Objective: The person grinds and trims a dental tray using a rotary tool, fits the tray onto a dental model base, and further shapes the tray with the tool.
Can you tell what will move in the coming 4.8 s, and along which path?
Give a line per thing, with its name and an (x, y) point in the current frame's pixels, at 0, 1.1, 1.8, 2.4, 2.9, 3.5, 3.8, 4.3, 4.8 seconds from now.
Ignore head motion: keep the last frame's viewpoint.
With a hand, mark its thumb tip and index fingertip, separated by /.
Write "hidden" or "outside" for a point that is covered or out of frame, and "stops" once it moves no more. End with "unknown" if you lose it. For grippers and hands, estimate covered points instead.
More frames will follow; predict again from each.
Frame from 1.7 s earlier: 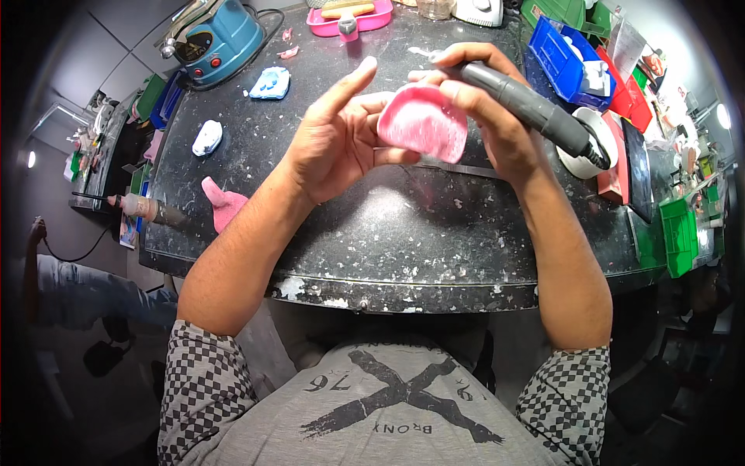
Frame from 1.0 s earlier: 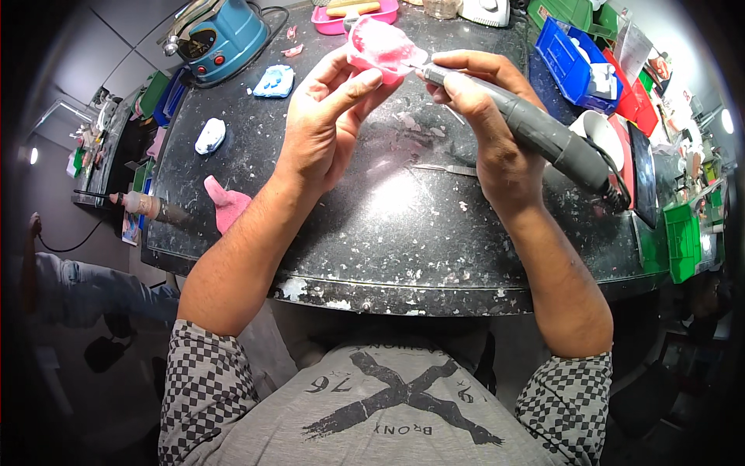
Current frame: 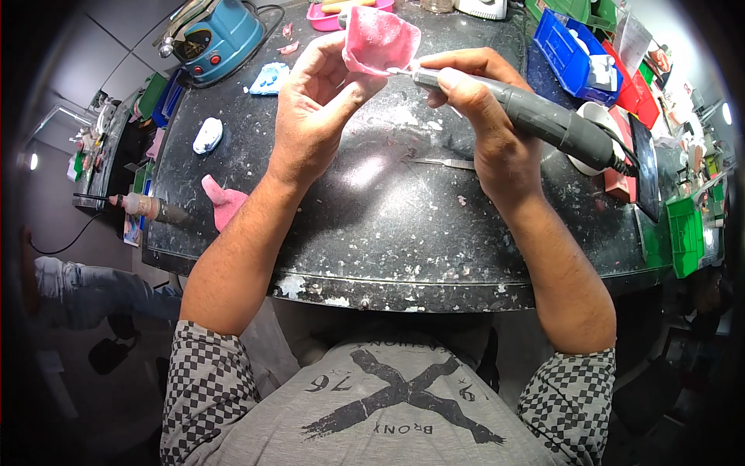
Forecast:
pink dental impression tray: (381, 43) (388, 49) (381, 50) (375, 51) (376, 57) (402, 73) (389, 82) stops
gray rotary tool handpiece: (524, 111) (524, 109) (526, 114) (513, 128) (536, 113) (495, 134) (483, 143) stops
left hand: (375, 83)/(363, 38) (380, 90)/(370, 43) (378, 90)/(368, 50) (372, 86)/(357, 67) (375, 81)/(360, 55) (368, 83)/(400, 62) (369, 74)/(398, 65) (369, 80)/(397, 79) (365, 81)/(393, 82)
right hand: (442, 80)/(431, 72) (445, 81)/(433, 74) (447, 78)/(437, 72) (425, 99)/(415, 86) (462, 56)/(468, 33) (422, 93)/(439, 55) (413, 103)/(430, 65) (416, 103)/(427, 63) (411, 107)/(419, 66)

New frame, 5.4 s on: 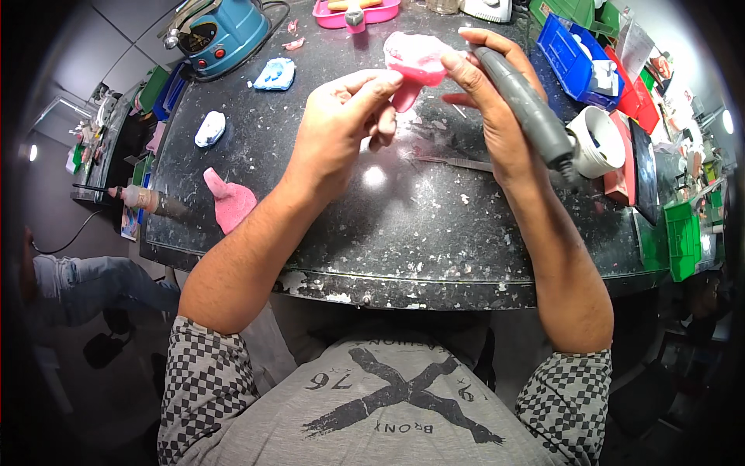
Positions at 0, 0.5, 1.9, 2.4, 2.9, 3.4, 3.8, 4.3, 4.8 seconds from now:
pink dental impression tray: (416, 64) (405, 68) (394, 69) (400, 76) stops
gray rotary tool handpiece: (525, 105) (514, 114) (513, 131) (519, 126) (522, 126) (517, 126) (520, 126) (520, 123) (518, 120)
left hand: (396, 77)/(407, 97) (369, 57)/(391, 77) (379, 76)/(395, 69) (383, 82)/(401, 72) stops
right hand: (448, 65)/(465, 37) (432, 85)/(443, 48) (443, 102)/(445, 73) (452, 96)/(451, 72) (451, 96)/(447, 75) stops

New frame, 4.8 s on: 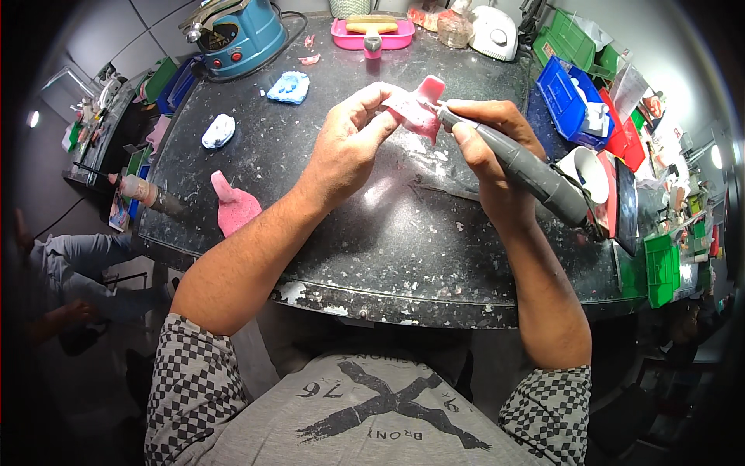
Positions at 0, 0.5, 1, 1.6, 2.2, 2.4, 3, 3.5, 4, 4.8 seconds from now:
pink dental impression tray: (416, 110) (416, 109) (414, 109) (416, 107) (417, 110) (415, 95) (415, 94) (413, 94) (408, 101) (407, 105)
gray rotary tool handpiece: (517, 161) (517, 160) (526, 161) (518, 160) (518, 162) (517, 172) (507, 177) (497, 181) (513, 172) (509, 169)
right hand: (460, 132)/(456, 111) (458, 132)/(455, 114) (466, 135)/(460, 117) (460, 131)/(458, 110) (457, 132)/(456, 112) (462, 129)/(465, 106) (451, 136)/(458, 110) stops

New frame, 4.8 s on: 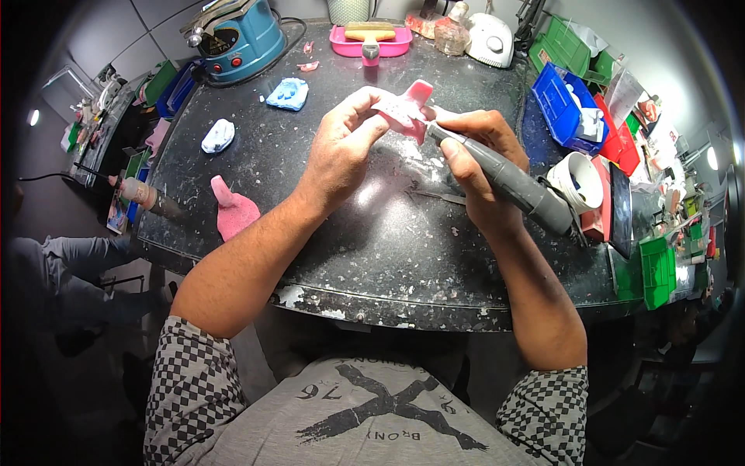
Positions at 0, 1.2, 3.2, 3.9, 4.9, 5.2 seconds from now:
gray rotary tool handpiece: (503, 175) (500, 173) hidden (468, 204) stops
left hand: (386, 119)/(401, 107) (389, 120)/(405, 112) (405, 140)/(403, 114) stops

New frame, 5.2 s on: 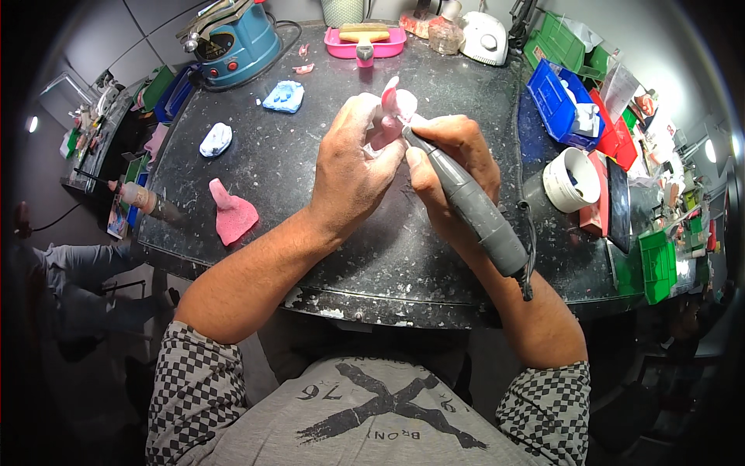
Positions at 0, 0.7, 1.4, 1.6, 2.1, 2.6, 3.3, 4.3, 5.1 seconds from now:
gray rotary tool handpiece: (468, 198) (469, 198) (470, 192) (481, 185) (494, 167) (491, 169) (488, 175) (486, 174) (482, 183)
left hand: (397, 138)/(395, 112) (398, 139)/(393, 118) (393, 137)/(389, 114) (388, 135)/(388, 112) (386, 133)/(391, 110) (385, 126)/(388, 108) (388, 128)/(394, 110) (393, 128)/(389, 117) (396, 133)/(393, 120)
right hand: (408, 156)/(422, 131) (409, 156)/(423, 132) (407, 158)/(417, 130) (420, 152)/(425, 125) (434, 137)/(432, 120) (433, 137)/(435, 116) (431, 145)/(433, 122) (429, 147)/(432, 120) (424, 148)/(431, 122)

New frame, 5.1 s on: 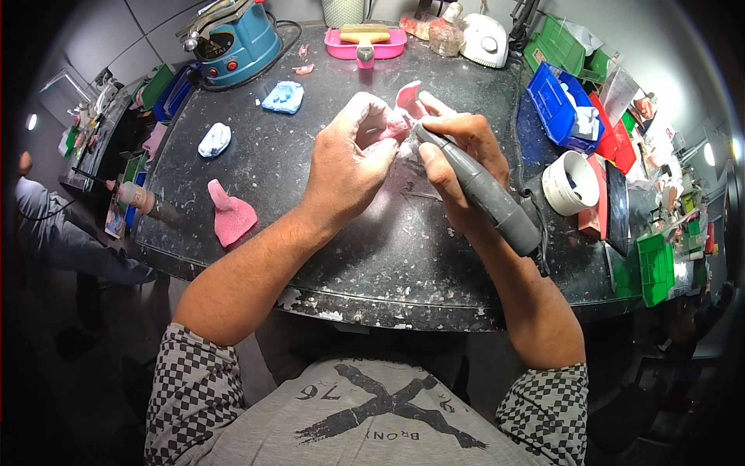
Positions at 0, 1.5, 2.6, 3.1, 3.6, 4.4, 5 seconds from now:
gray rotary tool handpiece: (482, 186) (488, 184) (492, 184) (481, 186) (487, 181) (534, 171) (498, 176)
left hand: (396, 135)/(393, 122) (389, 134)/(389, 116) (394, 131)/(387, 115) (388, 137)/(387, 119) (392, 137)/(392, 122) (392, 122)/(404, 109) (392, 125)/(404, 113)
right hand: (424, 150)/(431, 124) (437, 145)/(445, 120) (435, 149)/(441, 123) (429, 146)/(438, 120) (431, 147)/(440, 119) (474, 124)/(478, 89) (446, 139)/(451, 116)

